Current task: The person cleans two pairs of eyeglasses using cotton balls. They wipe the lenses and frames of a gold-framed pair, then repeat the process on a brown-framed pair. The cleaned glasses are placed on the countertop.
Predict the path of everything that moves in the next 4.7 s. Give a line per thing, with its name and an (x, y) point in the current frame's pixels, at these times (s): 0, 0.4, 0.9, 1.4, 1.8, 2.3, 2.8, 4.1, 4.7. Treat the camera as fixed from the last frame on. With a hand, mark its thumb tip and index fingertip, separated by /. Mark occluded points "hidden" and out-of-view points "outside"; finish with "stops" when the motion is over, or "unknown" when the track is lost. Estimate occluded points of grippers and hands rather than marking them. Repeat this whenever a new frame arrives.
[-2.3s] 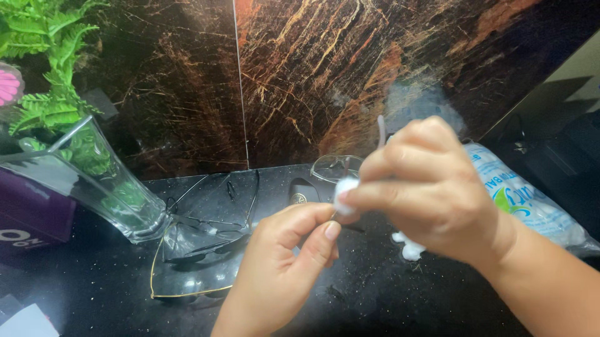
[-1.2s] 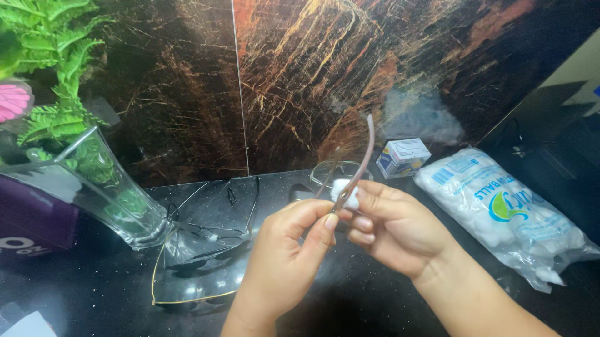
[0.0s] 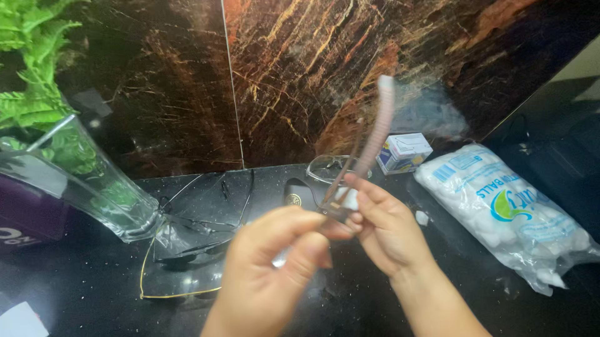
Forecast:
brown-framed sunglasses: (339, 198) (363, 244) (345, 265) (329, 274) (342, 272) (341, 267) (349, 273) (345, 246) (298, 262)
white cotton ball: (349, 198) (339, 200) (347, 185) (332, 196) (324, 200) (345, 179) (340, 178) (353, 217) (341, 284)
left hand: (320, 243)/(331, 223) (427, 316)/(427, 301) (341, 216)/(333, 197) (314, 206)/(321, 216) (319, 207)/(327, 207) (319, 209)/(328, 199) (331, 217)/(342, 195) (349, 252)/(344, 245) (277, 233)/(284, 227)
right hand: (361, 195)/(346, 179) (352, 195)/(338, 189) (361, 176)/(348, 173) (348, 191)/(335, 176) (330, 214)/(329, 188) (348, 182)/(346, 177) (346, 180)/(349, 177) (358, 219)/(358, 210) (346, 287)/(344, 281)

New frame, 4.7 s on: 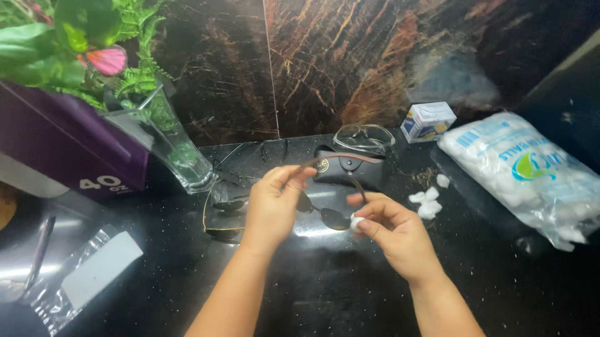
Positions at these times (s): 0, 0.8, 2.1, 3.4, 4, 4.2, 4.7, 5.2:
brown-framed sunglasses: (321, 201) (320, 190) (328, 184) (330, 183) (317, 175) (316, 174) (320, 181) (322, 181)
white cotton ball: (357, 224) (352, 224) (322, 156) (332, 150) (333, 185) (324, 149) (309, 139) (306, 144)
left hand: (303, 174)/(309, 173) (302, 180)/(327, 173) (313, 167)/(333, 180) (317, 170)/(337, 176) (303, 164)/(325, 154) (304, 163)/(326, 170) (309, 168)/(326, 177) (309, 168)/(328, 178)
right hand: (362, 226)/(360, 221) (361, 226)/(360, 222) (332, 161)/(325, 150) (340, 151)/(338, 150) (344, 186)/(342, 184) (331, 155)/(330, 151) (312, 140)/(316, 130) (313, 147)/(309, 133)

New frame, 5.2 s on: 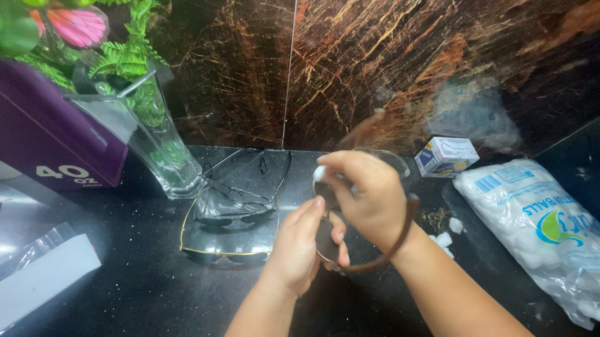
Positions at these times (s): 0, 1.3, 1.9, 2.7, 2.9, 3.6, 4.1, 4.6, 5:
brown-framed sunglasses: (330, 215) (336, 215) (330, 208) (306, 192) (305, 194) (332, 218) (327, 239) (340, 233) (341, 202)
white cotton ball: (320, 173) (328, 184) (329, 186) (327, 224) (330, 221) (369, 213) (353, 211) (352, 190) (366, 157)
left hand: (317, 198)/(337, 212) (318, 198)/(337, 218) (310, 195)/(333, 204) (286, 187)/(313, 171) (285, 186)/(311, 169) (324, 229)/(324, 207) (312, 293)/(306, 278) (332, 264)/(329, 260) (347, 247)/(343, 239)
right hand: (328, 177)/(327, 161) (331, 185)/(328, 169) (334, 187)/(336, 164) (336, 230)/(334, 224) (335, 222)/(332, 212) (373, 212)/(368, 202) (356, 206)/(351, 200) (353, 186)/(349, 180) (369, 151)/(364, 144)

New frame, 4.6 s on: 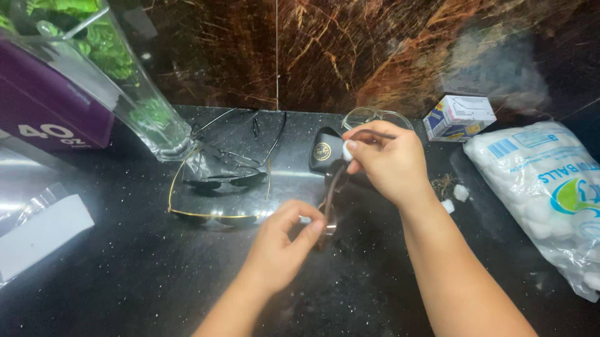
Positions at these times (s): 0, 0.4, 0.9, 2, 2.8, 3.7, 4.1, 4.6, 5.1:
brown-framed sunglasses: (332, 195) (333, 161) (339, 137) (327, 120) (322, 120) (370, 133) (396, 140) (434, 140) (471, 144)
white cotton ball: (348, 150) (365, 112) (364, 40) (313, 62) (318, 71) outside outside outside outside
left hand: (321, 226)/(319, 222) (335, 209)/(331, 200) (290, 129)/(313, 102) (324, 107)/(340, 102) (320, 109)/(337, 102) (330, 77)/(331, 67) (360, 62)/(361, 63) (367, 57)/(368, 59) (436, 169)/(430, 159)
right hand: (349, 145)/(346, 139) (368, 104)/(364, 97) (373, 32)/(361, 25) (323, 65)/(317, 60) (333, 69)/(329, 63) outside outside outside outside

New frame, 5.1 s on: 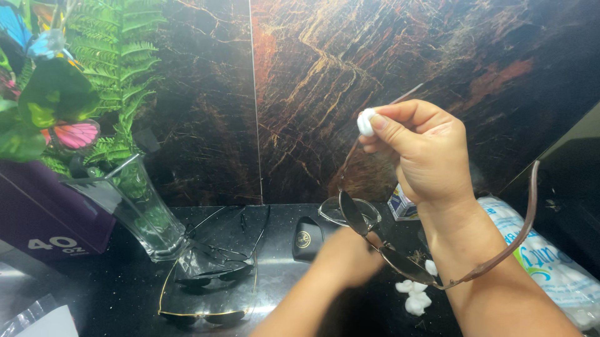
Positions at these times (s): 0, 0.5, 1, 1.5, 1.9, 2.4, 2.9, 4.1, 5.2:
brown-framed sunglasses: (377, 242) (363, 238) (339, 250) (330, 260) (328, 259) (324, 259) (319, 262) (298, 248) (298, 227)
white cotton ball: (367, 122) (345, 126) (325, 138) (292, 181) (291, 182) (298, 173) (304, 185) (350, 183) (308, 176)
left hand: (386, 254)/(382, 245) (337, 170)/(332, 159) (304, 186)/(322, 198) (299, 196)/(312, 209) (299, 199)/(309, 208) (294, 197)/(306, 209) (299, 199)/(306, 211) (262, 201)/(277, 205) (298, 232)/(313, 229)
right hand: (377, 117)/(376, 113) (352, 121)/(353, 117) (341, 134)/(337, 130) (308, 188)/(305, 182) (310, 188)/(302, 182) (314, 180)/(308, 174) (319, 183)/(313, 185) (371, 163)/(357, 167) (330, 164)/(318, 167)

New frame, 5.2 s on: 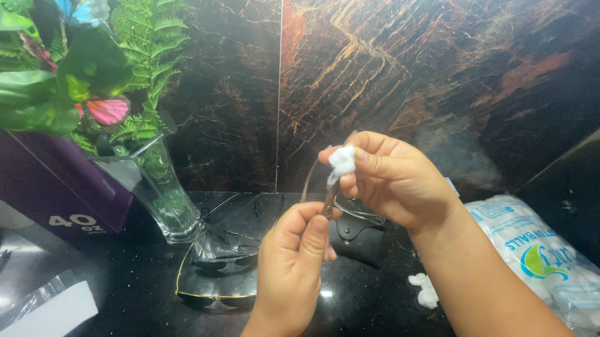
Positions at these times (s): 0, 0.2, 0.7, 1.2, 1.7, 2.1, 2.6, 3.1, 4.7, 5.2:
brown-framed sunglasses: (323, 213) (316, 209) (301, 226) (306, 235) (304, 246) (303, 262) (351, 276) (339, 272) (315, 196) (308, 187)
white cotton ball: (342, 161) (351, 172) (349, 164) (361, 157) (389, 169) (445, 261) (450, 281) stops
left hand: (325, 218)/(339, 216) (319, 220)/(321, 216) (339, 236)/(331, 228) (344, 239)/(338, 230) (321, 242)/(322, 235) (276, 259)/(284, 254) (311, 263)/(320, 257) (297, 260)/(306, 254) (235, 189)/(254, 193) (254, 191)/(262, 195)
right hand: (360, 149)/(347, 152) (366, 157)/(356, 157) (355, 164)/(359, 161) (364, 148)/(366, 147) (399, 168)/(402, 166) (448, 267)/(452, 263) (460, 283)/(466, 283) (578, 317)/(586, 318) (544, 288)/(554, 289) (479, 235)/(490, 225)

